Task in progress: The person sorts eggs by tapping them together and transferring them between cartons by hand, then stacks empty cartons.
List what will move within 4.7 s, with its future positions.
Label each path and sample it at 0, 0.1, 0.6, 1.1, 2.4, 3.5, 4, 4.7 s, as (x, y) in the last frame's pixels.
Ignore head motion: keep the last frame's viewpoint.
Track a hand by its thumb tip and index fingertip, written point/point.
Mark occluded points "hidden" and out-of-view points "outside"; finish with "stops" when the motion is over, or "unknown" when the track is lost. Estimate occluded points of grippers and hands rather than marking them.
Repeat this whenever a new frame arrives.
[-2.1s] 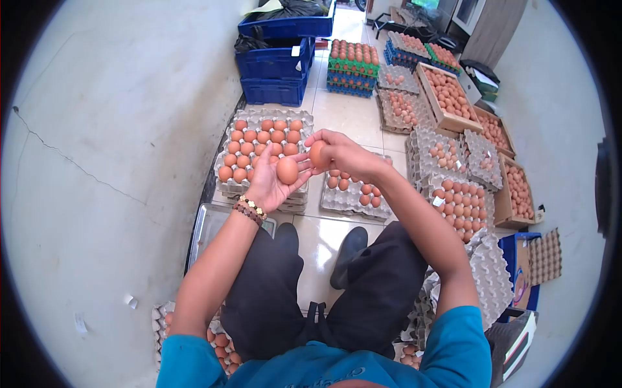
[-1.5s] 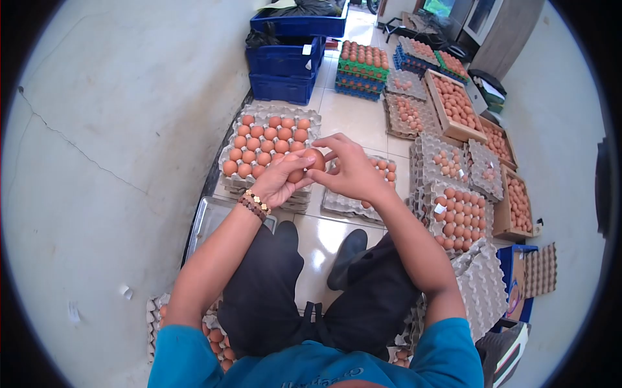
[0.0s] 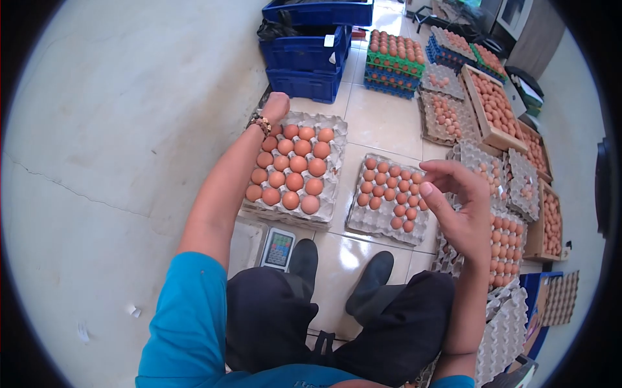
brown egg: hidden (291, 103) (293, 118) stops
brown egg: (366, 187) (366, 187) (366, 187) (366, 187) (374, 181) (306, 108) (312, 120) (310, 119)
brown egg: (375, 203) (375, 203) (375, 203) (375, 202) (386, 192) (464, 205) (412, 191) (341, 137)
left hand: (288, 96)/(287, 103) (297, 105)/(293, 103) (298, 115)/(294, 110) (262, 201)/(257, 213) (344, 258)/(345, 239) (314, 113)/(311, 100) (314, 119)/(310, 111) (351, 146)/(350, 133)
right hand: (425, 187)/(424, 169) (428, 184)/(428, 166) (448, 151)/(443, 145) (378, 209)/(379, 197) (377, 176)/(376, 184) (469, 168)/(454, 184) (421, 169)/(403, 170) (379, 162)/(392, 156)

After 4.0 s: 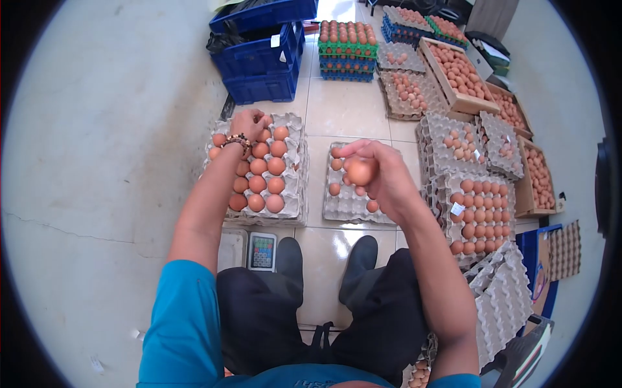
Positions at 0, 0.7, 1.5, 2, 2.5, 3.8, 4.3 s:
brown egg: (361, 172) (288, 133) (282, 119) stops
brown egg: (385, 193) (385, 193) (385, 193) (385, 193) (396, 190) (347, 174) (314, 177)
brown egg: (385, 206) (385, 206) (385, 206) (385, 206) (385, 206) (312, 164) (294, 170)
left hand: (266, 121)/(262, 113) (296, 140)/(294, 127) (284, 120)/(281, 116) (280, 294)/(278, 280) (313, 275)/(313, 257) (305, 189)/(316, 160) (309, 197)/(311, 161)
right hand: (360, 148)/(345, 153) (320, 150)/(338, 140) (439, 109)/(426, 108) (387, 197)/(391, 197) (398, 185)/(394, 187) (328, 138)/(319, 161) (312, 167)/(319, 161)

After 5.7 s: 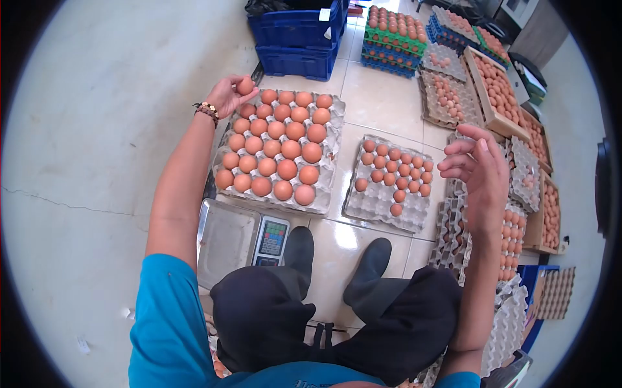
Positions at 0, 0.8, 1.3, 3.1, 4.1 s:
brown egg: (245, 85) (251, 95) (250, 97) (250, 97) hidden
empty gray egg carton: (505, 325) (505, 325) (505, 325) (524, 199) (273, 141)
left hand: (241, 72)/(251, 77) (258, 93)/(254, 87) (217, 171)/(223, 158) unknown
right hand: (482, 139)/(459, 128) (478, 139)/(457, 132) (537, 214)/(548, 192) (478, 294)/(557, 246) (297, 165)/(264, 134)

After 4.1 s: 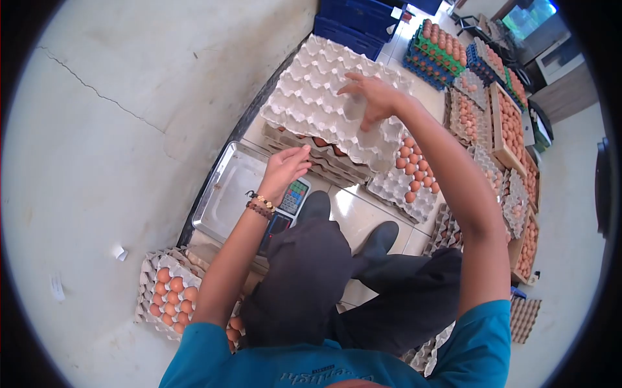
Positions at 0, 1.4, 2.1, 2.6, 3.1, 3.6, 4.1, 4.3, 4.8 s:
brown egg: hidden (439, 202) (439, 184) (430, 171) (437, 166) (452, 153) (401, 121) (390, 122) (390, 128)
brown egg: (436, 163) (436, 163) (436, 163) (435, 160) (443, 158) (438, 134) (376, 107) (372, 111) (377, 119)
left hand: (306, 148)/(305, 151) (354, 117)/(359, 97) (327, 166)/(337, 148) (316, 172)/(324, 157) (331, 152)/(336, 136) (446, 149)/(443, 118) (386, 115)/(378, 96) (376, 121)/(375, 100) (373, 124)/(383, 113)
right hand: (368, 127)/(342, 92) (438, 206)/(441, 199) (445, 183)/(442, 186) (435, 166)/(437, 159) (448, 156)/(443, 159) (452, 125)/(440, 139) (400, 132)/(409, 108) (396, 133)/(398, 112) (439, 101)/(435, 97)

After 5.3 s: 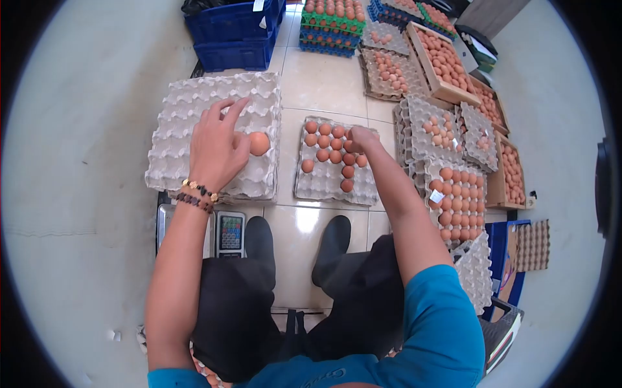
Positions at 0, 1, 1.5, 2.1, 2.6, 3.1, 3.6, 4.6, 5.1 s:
brown egg: (339, 131) hidden hidden hidden (250, 105) (241, 119) stops
brown egg: (311, 126) (311, 126) (311, 125) (282, 120) (203, 119) (135, 321) (160, 376) (161, 360) hidden
left hand: (239, 135)/(245, 99) (246, 128)/(249, 99) (241, 129)/(241, 100) (289, 135)/(277, 99) (176, 130)/(196, 108) (131, 330)/(126, 315) (159, 375)/(153, 374) (157, 376)/(149, 373) (297, 254)/(309, 236)
right hand: (352, 147)/(352, 140) (317, 119)/(318, 122) (308, 124)/(314, 126) (282, 106)/(286, 126) (241, 112)/(245, 91) (246, 104)/(245, 98) (332, 90)/(338, 91) (339, 133)/(342, 134) (311, 173)/(312, 162)

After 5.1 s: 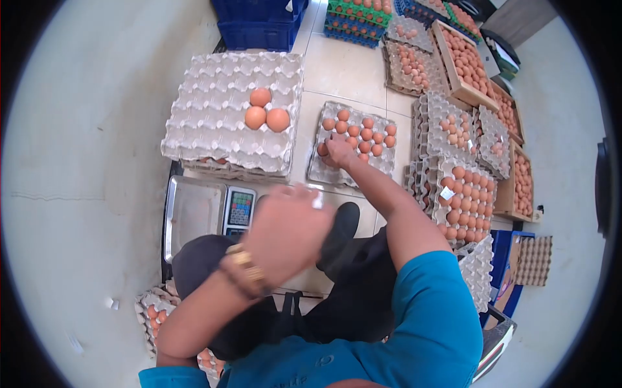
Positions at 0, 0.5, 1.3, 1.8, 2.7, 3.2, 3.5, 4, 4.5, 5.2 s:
brown egg: (323, 148) (339, 139) (370, 124) (359, 104) (360, 129) (329, 137) (176, 160) (154, 352) (178, 367) hidden
brown egg: (328, 124) (329, 124) (340, 121) (293, 105) (230, 107) (235, 115) stops
brown egg: (360, 173) (360, 173) (360, 173) (360, 173) (360, 173) (360, 173) (360, 173) (359, 172) (370, 167) (388, 158)
left hand: (309, 230)/(322, 214) (317, 215)/(323, 195) (336, 145)/(332, 101) (269, 85)/(311, 80) (242, 111)/(234, 102) (336, 156)/(337, 120) (186, 172)/(168, 137) (157, 348)/(150, 344) (181, 363)/(172, 364) (157, 352)/(148, 349)
right hand: (326, 156)/(328, 146) (332, 122)/(332, 122) (348, 125)/(341, 123) (377, 72)/(343, 78) (382, 94)/(347, 108) (361, 90)/(314, 116) (366, 121)/(362, 125) (357, 168)/(370, 169) (367, 133)/(362, 139) (394, 136)/(380, 138)

